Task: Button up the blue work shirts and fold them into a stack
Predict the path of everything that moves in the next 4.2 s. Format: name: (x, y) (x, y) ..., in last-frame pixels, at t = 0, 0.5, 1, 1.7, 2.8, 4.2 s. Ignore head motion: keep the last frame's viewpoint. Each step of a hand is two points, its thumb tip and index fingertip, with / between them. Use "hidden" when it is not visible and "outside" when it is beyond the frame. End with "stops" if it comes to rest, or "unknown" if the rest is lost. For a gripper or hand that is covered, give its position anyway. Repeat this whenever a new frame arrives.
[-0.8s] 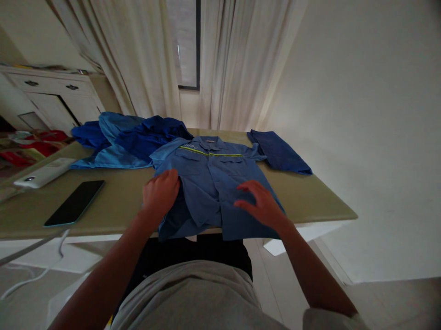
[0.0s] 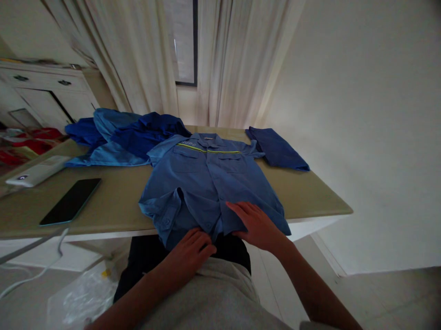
left hand: (205, 250)/(215, 252) (165, 218)/(166, 208) (134, 257)/(142, 249) (215, 211)/(216, 215) (224, 182)/(222, 180) (212, 176)/(214, 177)
right hand: (236, 228)/(225, 204) (228, 230)/(222, 215) (218, 238)/(210, 229) (227, 211)/(223, 205) (223, 192)/(224, 193) (217, 178)/(217, 179)

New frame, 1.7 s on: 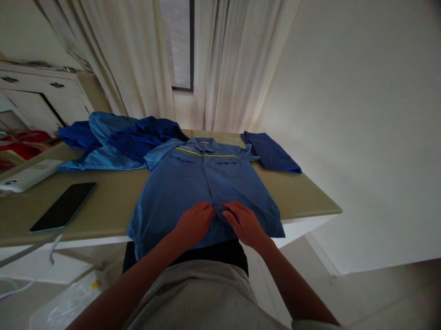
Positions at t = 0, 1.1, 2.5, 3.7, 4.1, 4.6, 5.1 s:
left hand: (212, 214)/(213, 218) (221, 185)/(219, 184) (209, 179)/(211, 180) (213, 175)/(212, 176) (212, 172)/(211, 174) (214, 189)/(216, 180) unknown
right hand: (224, 213)/(221, 208) (220, 195)/(221, 196) (214, 181)/(214, 182) (214, 181)/(212, 182) (214, 178)/(214, 176) (214, 184)/(214, 175) (208, 181)/(207, 179)

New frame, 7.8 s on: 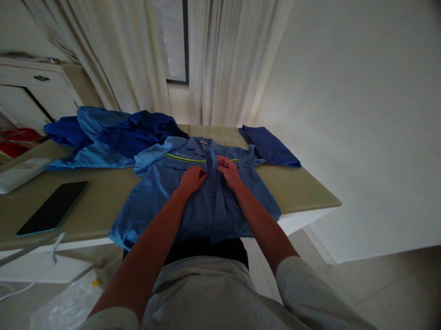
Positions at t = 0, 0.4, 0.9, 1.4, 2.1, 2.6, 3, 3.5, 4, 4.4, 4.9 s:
right hand: (217, 167)/(215, 157) (211, 170)/(211, 169) (210, 174)/(210, 173) (210, 174)/(209, 174) (210, 173)/(208, 172) (208, 176)/(208, 175) (207, 175)/(208, 175) (209, 173)/(209, 173) (209, 172)/(210, 173) (210, 172)/(210, 173) (201, 194)/(211, 191)

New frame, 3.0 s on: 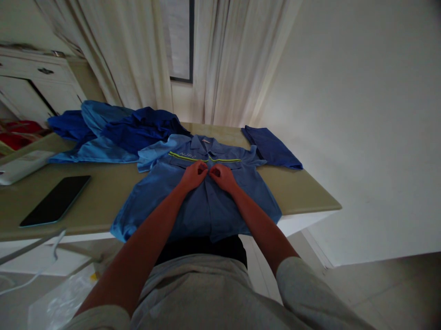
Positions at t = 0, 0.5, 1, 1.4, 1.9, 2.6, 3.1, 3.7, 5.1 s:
left hand: (207, 171)/(207, 169) (206, 172)/(210, 171) (209, 174)/(210, 171) (209, 173)/(211, 172) (205, 172)/(206, 168) (211, 197)/(212, 195) (211, 195)/(213, 194) stops
right hand: (209, 174)/(210, 174) (211, 172)/(211, 172) (211, 171)/(211, 172) (211, 171)/(212, 172) (202, 193)/(212, 190) (220, 190)/(216, 184) (216, 189)/(216, 191) (217, 195)/(219, 195) (217, 194)/(215, 193)

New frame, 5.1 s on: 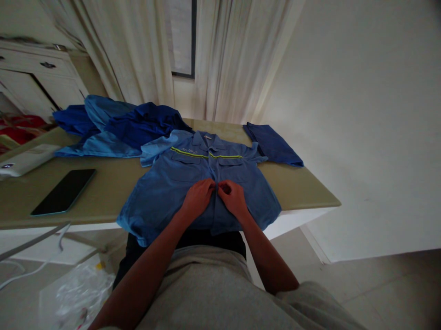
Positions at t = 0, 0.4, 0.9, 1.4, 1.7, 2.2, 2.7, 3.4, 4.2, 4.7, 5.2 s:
left hand: (211, 188)/(214, 189) (210, 188)/(213, 184) (211, 189)/(213, 185) (211, 190)/(214, 184) (210, 190)/(214, 188) (210, 188)/(215, 188) (213, 187)/(211, 184) (213, 192)/(215, 189) (213, 178)/(214, 169) (214, 182)/(216, 182) (218, 202)/(220, 204)
right hand: (218, 189)/(217, 188) (217, 190)/(216, 189) (217, 192)/(214, 189) (219, 188)/(218, 186) (219, 188)/(218, 187) (218, 189)/(216, 188) (217, 190)/(216, 193) (217, 190)/(217, 190) (210, 190)/(217, 193) (228, 199)/(223, 194) (222, 210)/(219, 204)

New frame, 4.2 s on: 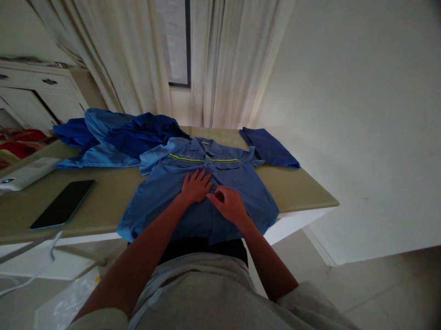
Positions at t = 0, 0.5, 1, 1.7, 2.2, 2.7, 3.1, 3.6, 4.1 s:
left hand: (211, 183)/(212, 174) (212, 187)/(213, 187) (216, 207)/(218, 208) (215, 210)/(219, 211) (216, 209)/(216, 209) (215, 211)/(217, 210) (213, 212)/(216, 212) (210, 208)/(215, 208) (216, 205)/(214, 204)
right hand: (207, 195)/(215, 198) (226, 204)/(221, 199) (221, 215)/(218, 209) (221, 207)/(222, 208) (222, 207)/(221, 208) (221, 207)/(222, 209) (220, 210)/(221, 211) (218, 209)/(217, 209) (217, 211)/(219, 212)

